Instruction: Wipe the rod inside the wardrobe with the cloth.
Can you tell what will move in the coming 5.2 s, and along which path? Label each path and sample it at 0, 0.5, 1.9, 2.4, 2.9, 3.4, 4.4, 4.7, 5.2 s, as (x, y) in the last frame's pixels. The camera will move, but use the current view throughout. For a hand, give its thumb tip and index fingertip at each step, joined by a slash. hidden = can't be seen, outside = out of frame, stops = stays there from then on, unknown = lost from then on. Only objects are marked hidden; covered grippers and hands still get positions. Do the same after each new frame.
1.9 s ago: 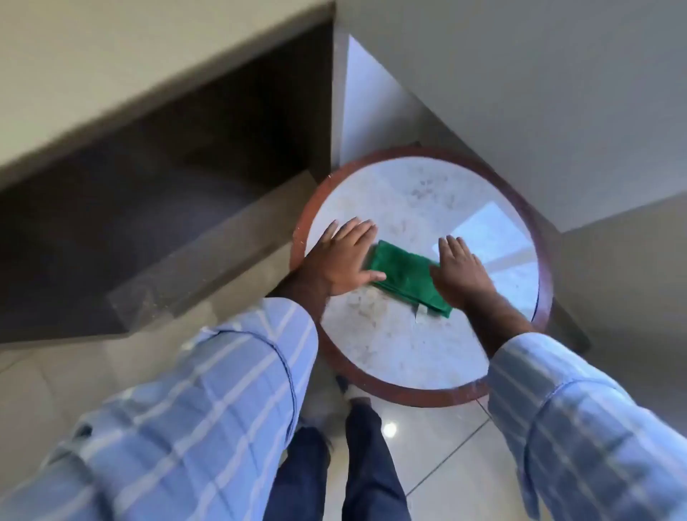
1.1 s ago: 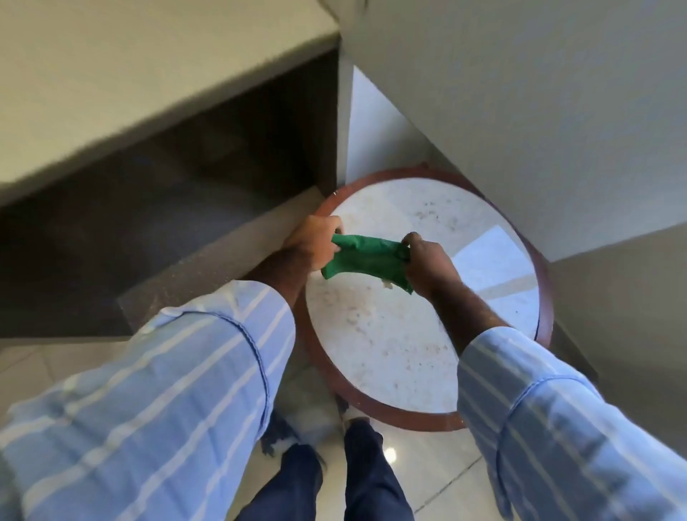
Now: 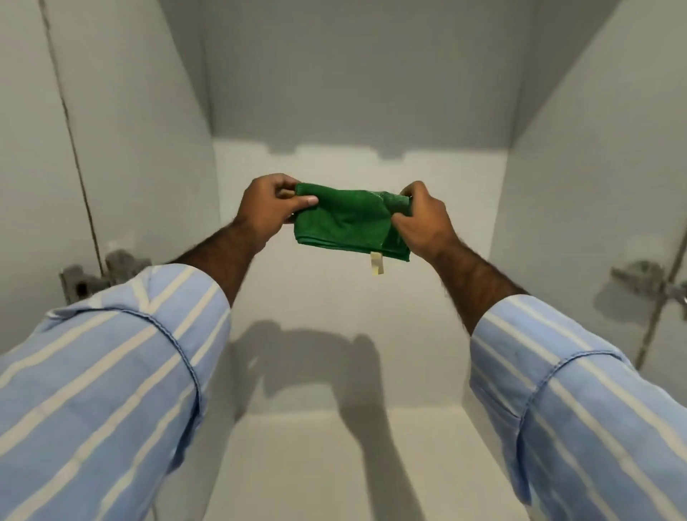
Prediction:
folded green cloth: (352, 220) outside outside outside outside outside outside outside outside
left hand: (313, 206)/(305, 196) outside outside outside outside outside outside outside outside
right hand: (400, 218)/(403, 202) outside outside outside outside outside outside outside outside

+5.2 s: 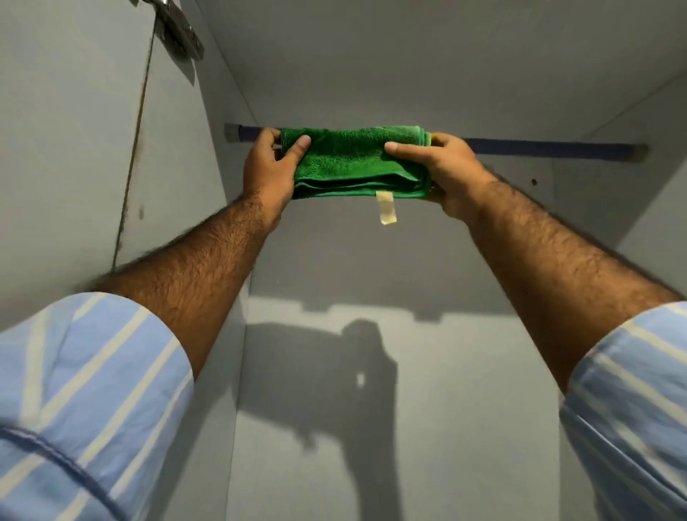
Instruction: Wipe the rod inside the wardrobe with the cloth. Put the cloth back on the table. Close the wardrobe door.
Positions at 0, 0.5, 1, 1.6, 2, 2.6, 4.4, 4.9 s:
folded green cloth: (354, 162) (421, 486) outside hidden hidden hidden hidden hidden
left hand: (306, 137)/(295, 143) (342, 371)/(332, 391) outside unknown
right hand: (382, 154)/(396, 153) (458, 401)/(461, 409) outside unknown

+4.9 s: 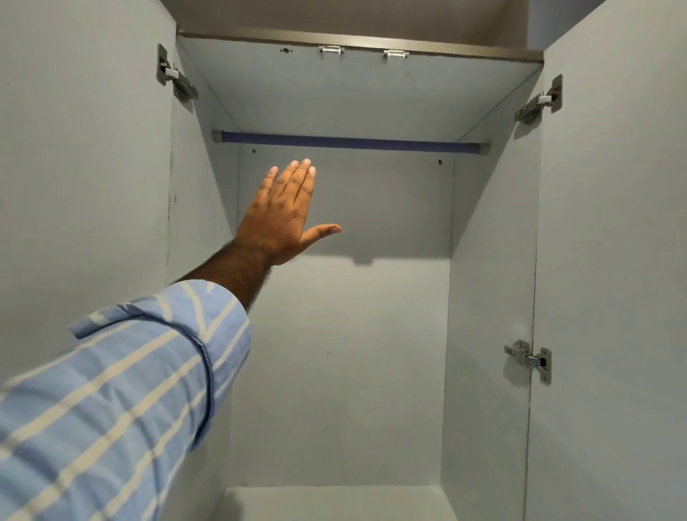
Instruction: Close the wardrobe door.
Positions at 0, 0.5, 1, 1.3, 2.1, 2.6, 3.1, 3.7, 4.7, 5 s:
wardrobe door with keyhole: (612, 274) (612, 274) (612, 274) outside (511, 270) (463, 270) (457, 276) (461, 276) hidden hidden
wardrobe door without keyhole: (81, 226) (81, 226) (81, 226) (81, 226) (81, 226) (81, 226) (81, 226) (81, 226) outside outside

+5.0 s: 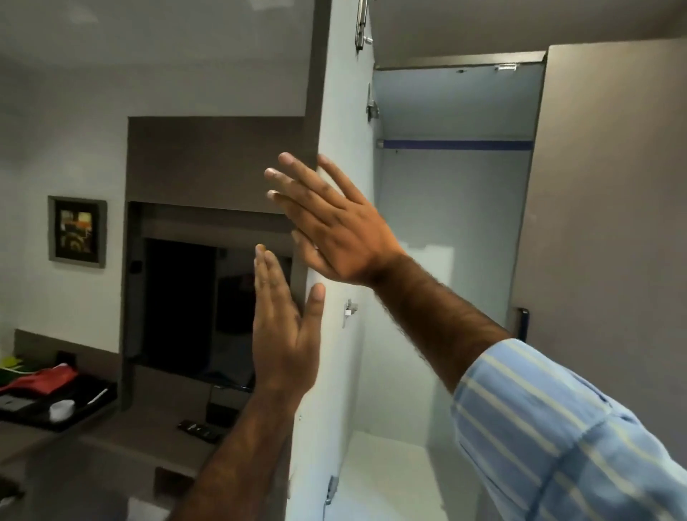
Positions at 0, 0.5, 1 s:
wardrobe door without keyhole: (333, 295) (396, 270) (400, 266)
left hand: (317, 287)/(269, 249) (449, 265)/(428, 228) (498, 266)/(471, 229)
right hand: (298, 223)/(280, 183) (472, 244)/(459, 197) (553, 273)/(573, 241)

